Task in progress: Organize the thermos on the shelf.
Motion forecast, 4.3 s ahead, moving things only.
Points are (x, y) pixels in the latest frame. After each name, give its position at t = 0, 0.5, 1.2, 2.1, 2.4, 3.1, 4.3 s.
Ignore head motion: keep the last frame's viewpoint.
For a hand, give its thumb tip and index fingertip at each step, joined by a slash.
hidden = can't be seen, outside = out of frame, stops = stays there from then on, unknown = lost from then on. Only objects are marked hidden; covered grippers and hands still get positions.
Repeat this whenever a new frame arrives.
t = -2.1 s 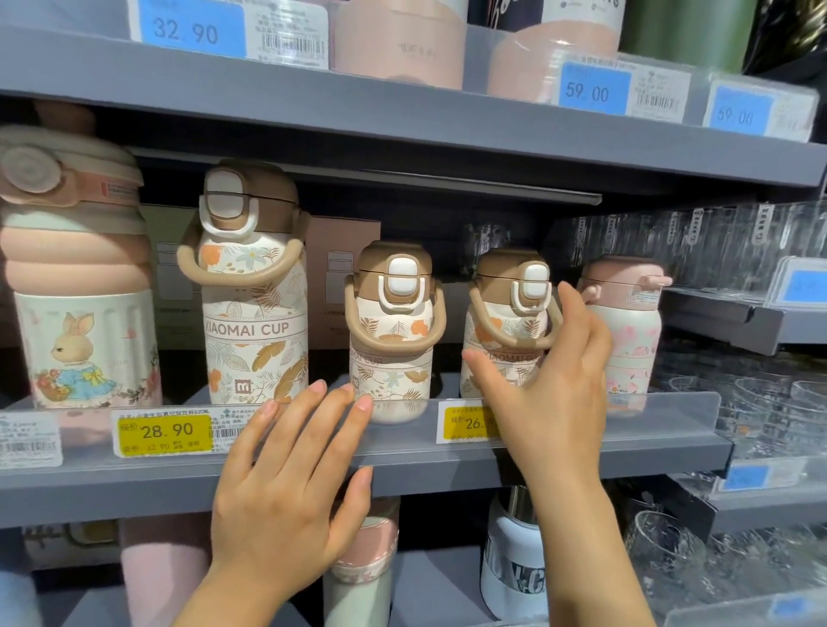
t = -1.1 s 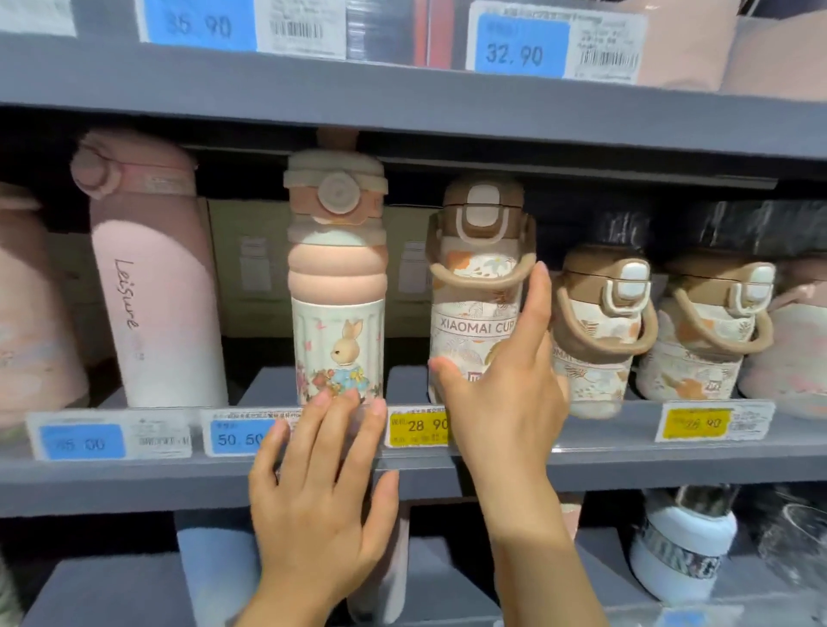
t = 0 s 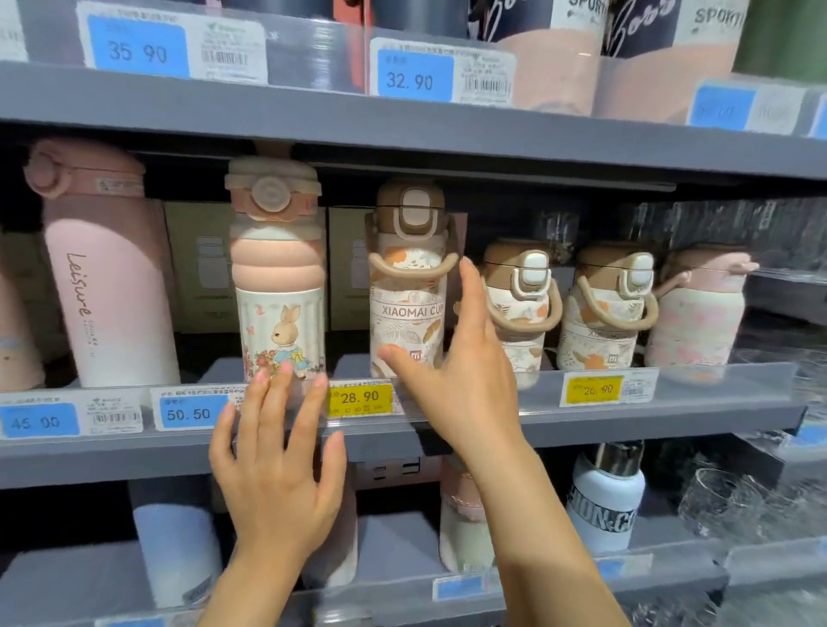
left hand: (327, 418)/(312, 369) (621, 401)/(620, 359) (618, 401)/(617, 358) (625, 401)/(616, 359) (622, 401)/(609, 361) (624, 402)/(607, 360) (624, 400)/(614, 356)
right hand: (383, 345)/(464, 251) (745, 327)/(764, 293) (668, 327)/(768, 275) (672, 335)/(762, 271) (683, 346)/(758, 275) (683, 336)/(720, 316) (676, 323)/(757, 250)

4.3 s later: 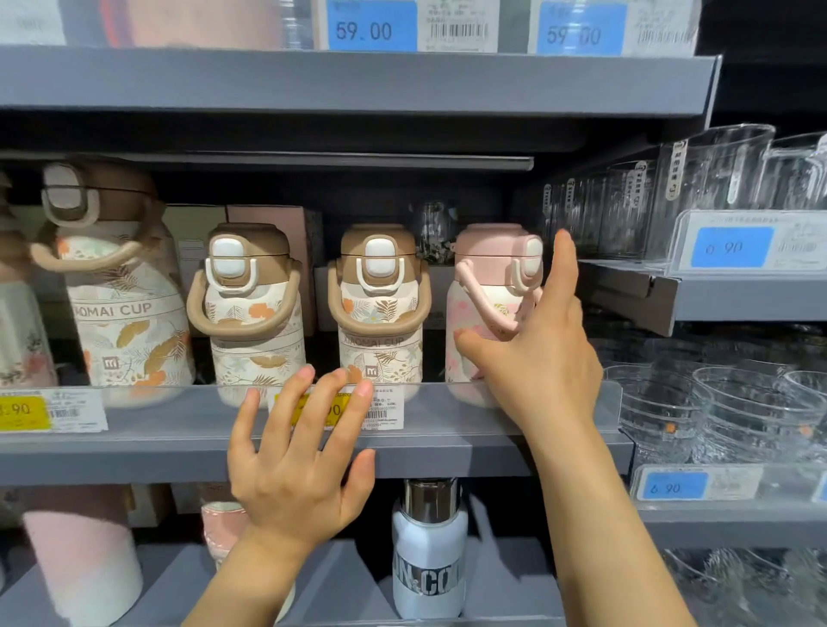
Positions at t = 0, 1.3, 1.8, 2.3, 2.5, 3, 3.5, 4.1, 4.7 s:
left hand: (363, 425)/(360, 368) (351, 451)/(343, 381) outside unknown
right hand: (463, 327)/(560, 229) (393, 393)/(468, 327) outside outside outside outside outside outside outside

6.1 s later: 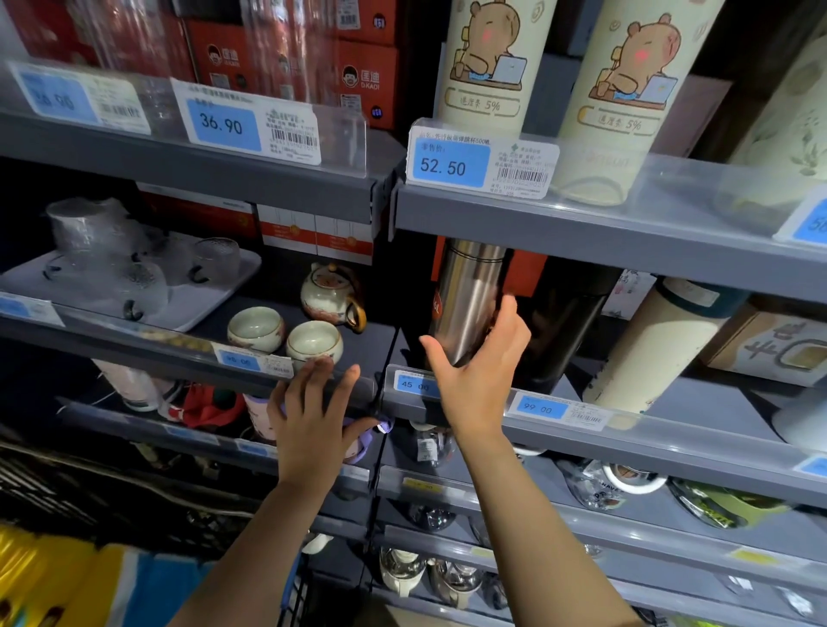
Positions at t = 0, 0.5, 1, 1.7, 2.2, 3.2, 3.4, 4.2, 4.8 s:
left hand: (374, 408)/(347, 362) (374, 408)/(347, 362) (373, 408)/(346, 362) (373, 408)/(346, 363) (373, 409)/(347, 363) (431, 430)/(434, 364) stops
right hand: (426, 335)/(503, 291) (428, 340)/(499, 290) (424, 348)/(489, 295) (425, 340)/(498, 294) (421, 353)/(484, 295) (516, 352)/(599, 319) (516, 358)/(600, 319) (512, 351)/(602, 321) (516, 351)/(597, 325)

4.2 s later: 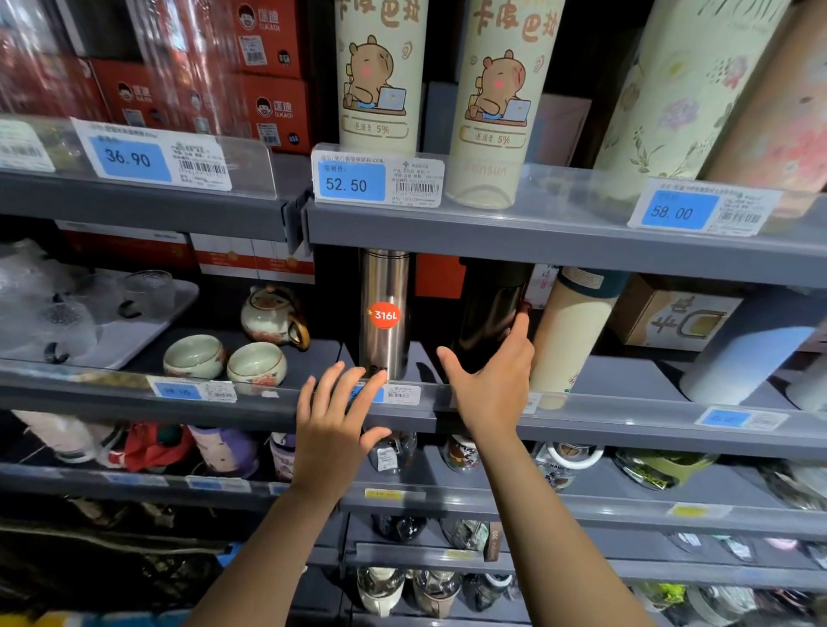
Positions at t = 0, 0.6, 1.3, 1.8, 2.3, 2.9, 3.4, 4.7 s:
cream flower-print thermos with dark green lid: (572, 332) (572, 332) (572, 332) (572, 332) (572, 332) (572, 332) (572, 332) (616, 333)
left hand: (384, 436)/(375, 372) (383, 434)/(374, 372) (382, 434)/(374, 372) (383, 434)/(374, 372) (382, 435)/(373, 372) (382, 435)/(373, 371) (382, 434)/(373, 373) (496, 412)/(453, 382)
right hand: (445, 349)/(521, 312) (450, 349)/(517, 316) (454, 353)/(514, 314) (448, 353)/(510, 318) (448, 351)/(521, 319) (456, 350)/(532, 314) (548, 366)/(623, 333) (581, 351)/(640, 326)

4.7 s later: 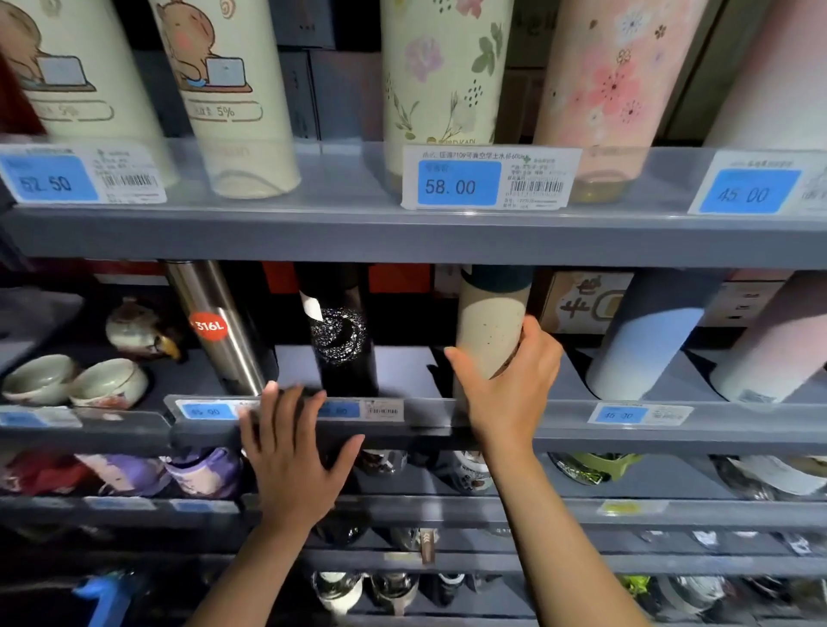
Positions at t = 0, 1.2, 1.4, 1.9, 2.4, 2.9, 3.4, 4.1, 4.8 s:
black thermos with speckled moon design: (337, 330) (337, 330) (337, 330) (337, 330) (337, 330) (337, 330) (337, 330) (340, 325) (365, 327)
right hand: (448, 349)/(519, 316) (461, 375)/(521, 317) (451, 368)/(523, 319) (460, 367)/(526, 317) (451, 357)/(508, 331) (453, 365)/(521, 314) (456, 365)/(522, 314) (317, 364)/(374, 301) (338, 357)/(398, 303)

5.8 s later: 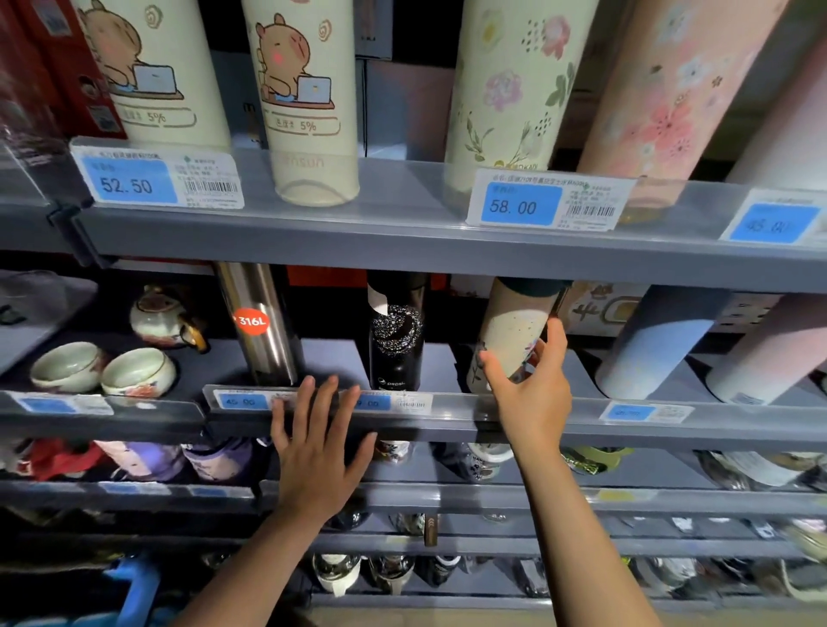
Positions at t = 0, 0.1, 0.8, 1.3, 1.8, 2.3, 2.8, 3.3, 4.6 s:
left hand: (368, 426)/(346, 382) (366, 426)/(347, 382) (365, 437)/(347, 384) (513, 451)/(516, 403) (599, 427)/(578, 385) (597, 426)/(580, 386) (598, 428)/(585, 386) stops
right hand: (484, 351)/(549, 317) (484, 353)/(546, 318) (492, 368)/(566, 323) (642, 376)/(695, 343) (676, 371)/(730, 327) (639, 365)/(687, 321) (631, 363)/(690, 322) (631, 362)/(691, 320) (628, 369)/(683, 324)

